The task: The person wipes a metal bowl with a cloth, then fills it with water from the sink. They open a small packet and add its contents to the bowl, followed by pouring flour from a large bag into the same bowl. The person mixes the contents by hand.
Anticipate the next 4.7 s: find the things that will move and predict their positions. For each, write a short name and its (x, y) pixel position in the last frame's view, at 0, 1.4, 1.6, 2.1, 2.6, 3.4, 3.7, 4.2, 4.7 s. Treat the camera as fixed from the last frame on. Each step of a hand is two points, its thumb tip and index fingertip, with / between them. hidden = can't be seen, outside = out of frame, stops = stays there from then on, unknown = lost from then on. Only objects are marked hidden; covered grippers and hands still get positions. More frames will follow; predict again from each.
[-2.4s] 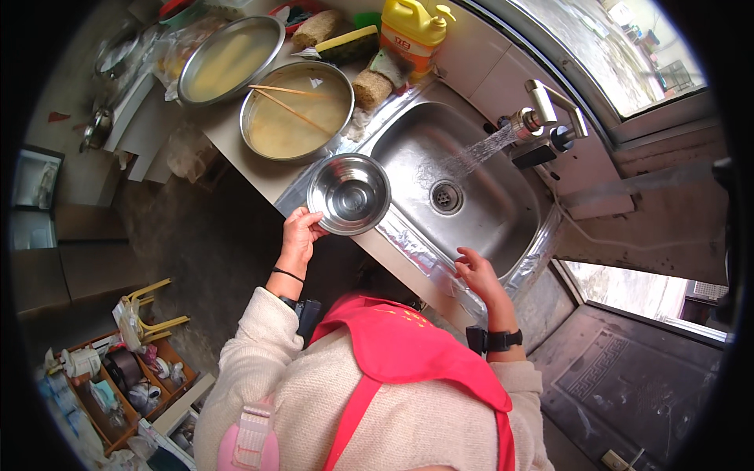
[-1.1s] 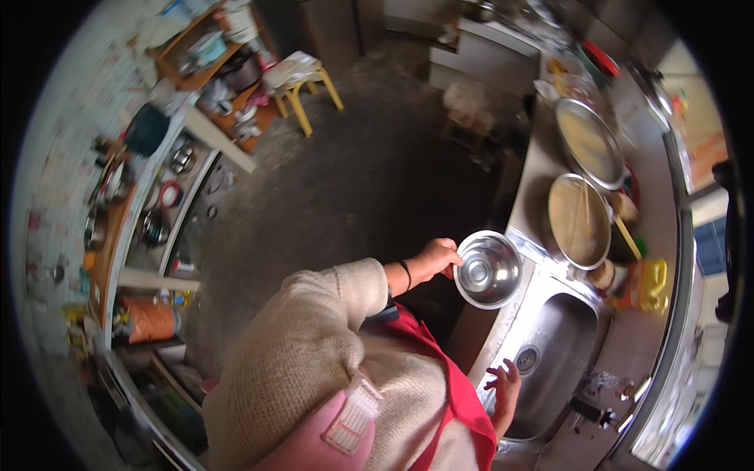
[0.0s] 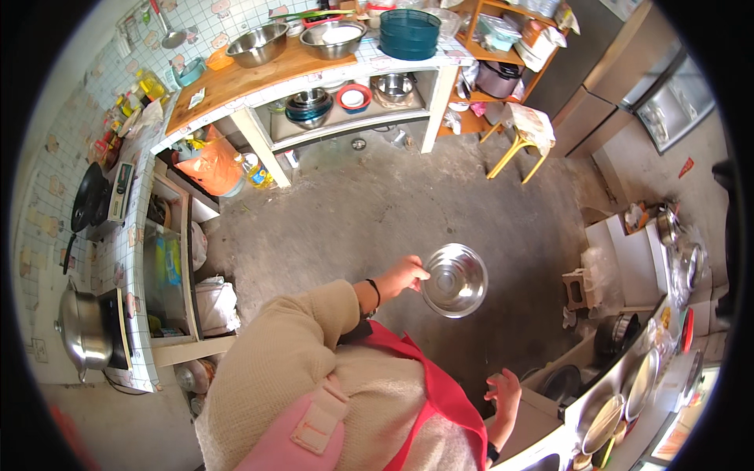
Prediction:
small steel bowl: (454, 280) (314, 120) hidden hidden hidden hidden hidden hidden hidden
medium steel mixing bowl: (392, 86) (392, 86) hidden hidden hidden (483, 133) (556, 240) (579, 342) (558, 432)
left hand: (428, 275)/(423, 273) (305, 130)/(304, 132) (300, 121)/(301, 122) (318, 97)/(320, 99) (332, 113)/(332, 116) (453, 135)/(457, 152) (532, 222)/(527, 240) (552, 321)/(546, 328) (540, 395)/(534, 402)
right hand: (499, 381)/(502, 372) (425, 149)/(424, 151) (416, 136)/(415, 141) (402, 122)/(403, 126) (406, 121)/(405, 123) (491, 195)/(490, 197) (519, 305)/(520, 304) (525, 368)/(522, 367) (506, 445)/(499, 440)

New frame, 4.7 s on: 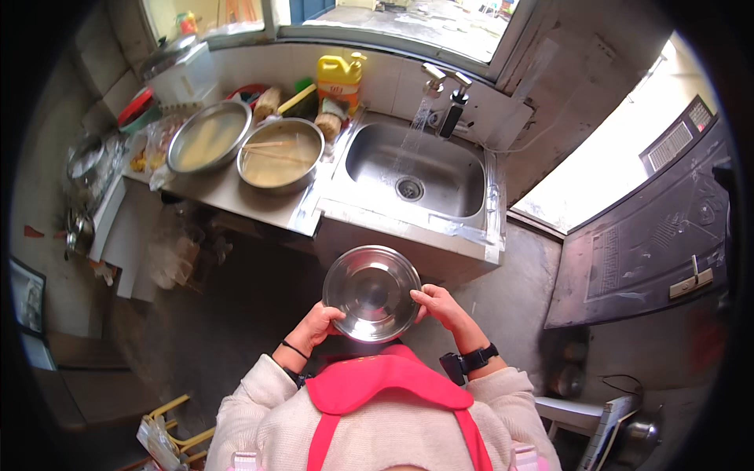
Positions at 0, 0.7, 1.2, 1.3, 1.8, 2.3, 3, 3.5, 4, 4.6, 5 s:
medium steel mixing bowl: (372, 293) (336, 213) (330, 211) (330, 216) (346, 228) (349, 229) (350, 230) (351, 230) (350, 230) (347, 235) (347, 235)
left hand: (342, 315)/(350, 305) (310, 240)/(314, 233) (302, 234)/(305, 229) (304, 240)/(305, 233) (325, 256)/(325, 249) (330, 256)/(330, 249) (331, 258)/(331, 251) (331, 258)/(331, 251) (330, 258)/(330, 252) (328, 264)/(327, 257) (328, 264)/(327, 257)
right hand: (415, 292)/(414, 299) (447, 142)/(436, 146) (452, 154)/(451, 138) (457, 150)/(451, 132) (460, 149)/(450, 130) (456, 152)/(447, 133) (456, 154)/(447, 134) (451, 163)/(441, 142) (447, 171)/(443, 148) (455, 150)/(449, 129) (449, 158)/(441, 136)

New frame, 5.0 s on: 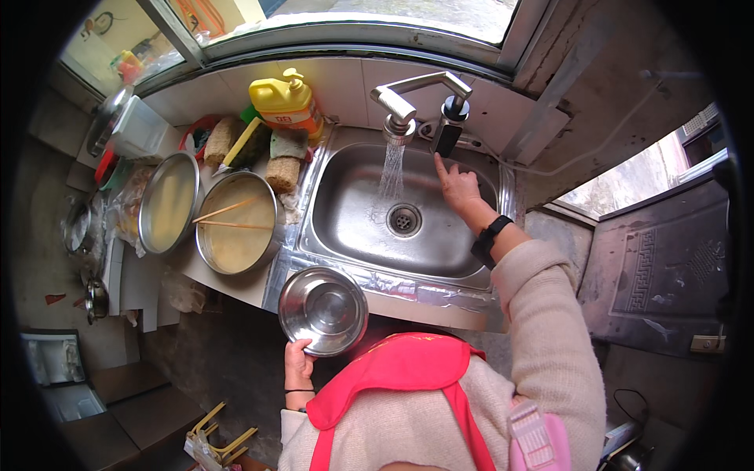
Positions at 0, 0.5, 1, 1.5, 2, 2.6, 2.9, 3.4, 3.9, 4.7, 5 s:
medium steel mixing bowl: (323, 311) (323, 311) (324, 312) (324, 311) (331, 263) (399, 182) (397, 183) (393, 192) (388, 193) stops
left hand: (308, 340)/(308, 328) (308, 340)/(309, 328) (309, 340)/(311, 328) (310, 340)/(310, 328) (310, 294)/(312, 286) (373, 205)/(379, 205) (373, 206)/(379, 205) (371, 215)/(376, 214) stops
right hand: (450, 183)/(437, 155) (424, 203)/(424, 193) (409, 173)/(422, 161) (408, 170)/(419, 154) (421, 178)/(433, 162) (504, 254)/(504, 243) (491, 264)/(490, 255) (474, 269)/(476, 255) (470, 268)/(474, 253) (468, 267)/(470, 254) (465, 259)/(466, 245)

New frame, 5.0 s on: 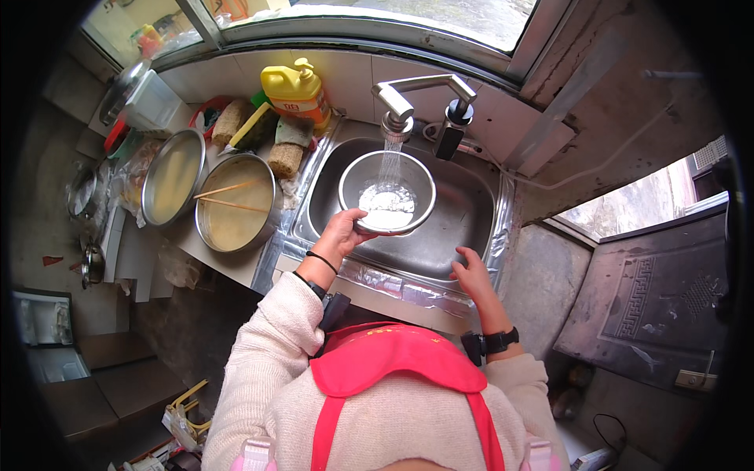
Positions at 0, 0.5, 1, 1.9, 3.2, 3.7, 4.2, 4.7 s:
medium steel mixing bowl: (386, 193) (392, 196) (394, 196) (397, 190) (399, 184) (395, 173) (392, 170) (389, 170)
sliding window pane: (375, 13) (375, 13) (375, 13) outside outside outside outside outside
left hand: (365, 213)/(371, 212) (367, 216)/(374, 216) (368, 209)/(367, 203) (369, 209)/(367, 196) (370, 202)/(370, 193) (369, 195)/(367, 184) (368, 190)/(364, 179) (364, 192)/(361, 179)
right hand: (455, 263)/(458, 249) (436, 216)/(429, 213) (439, 215)/(433, 216) (490, 40)/(508, 9) outside outside outside outside

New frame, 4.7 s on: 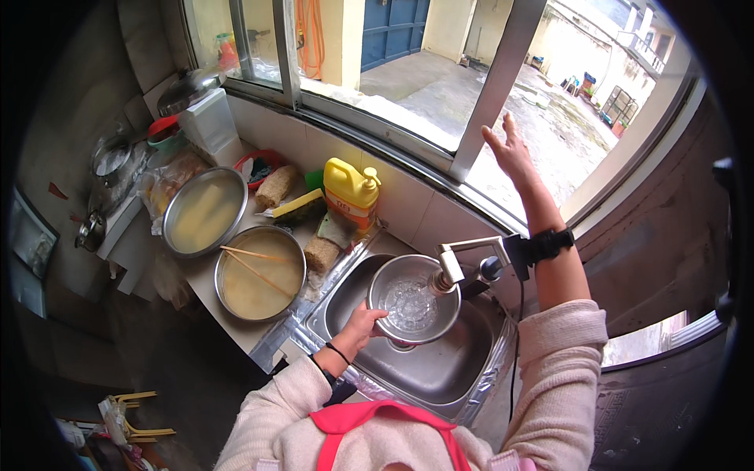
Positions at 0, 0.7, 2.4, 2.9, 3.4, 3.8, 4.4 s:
medium steel mixing bowl: (413, 299) (416, 303) (411, 316) (407, 316) (409, 320) stops
sliding window pane: (395, 61) (395, 69) (392, 120) stops
left hand: (387, 313)/(385, 298) (387, 314)/(386, 301) (383, 323)/(383, 311) (378, 321)/(377, 310) (374, 322)/(374, 316) (372, 325)/(371, 318) (372, 326)/(369, 320)
right hand: (481, 130)/(508, 117) (469, 122)/(490, 107) (442, 344)/(435, 344) (436, 342)/(436, 347) (441, 346)/(439, 351) stops

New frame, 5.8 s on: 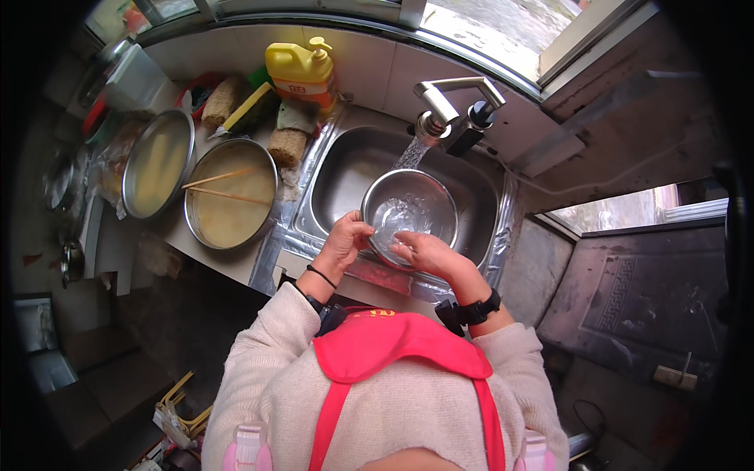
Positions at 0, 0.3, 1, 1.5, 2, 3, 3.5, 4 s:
medium steel mixing bowl: (409, 219) (415, 223) (406, 223) (407, 220) (403, 197) (406, 187) stops
left hand: (370, 229)/(369, 219) (374, 233)/(374, 224) (366, 233)/(367, 223) (369, 227)/(365, 219) (364, 209)/(362, 200) stops
right hand: (399, 244)/(406, 233) (399, 246)/(405, 231) (394, 244)/(397, 234) (390, 240)/(394, 224) (412, 223)/(411, 207) (429, 224)/(426, 212) stops

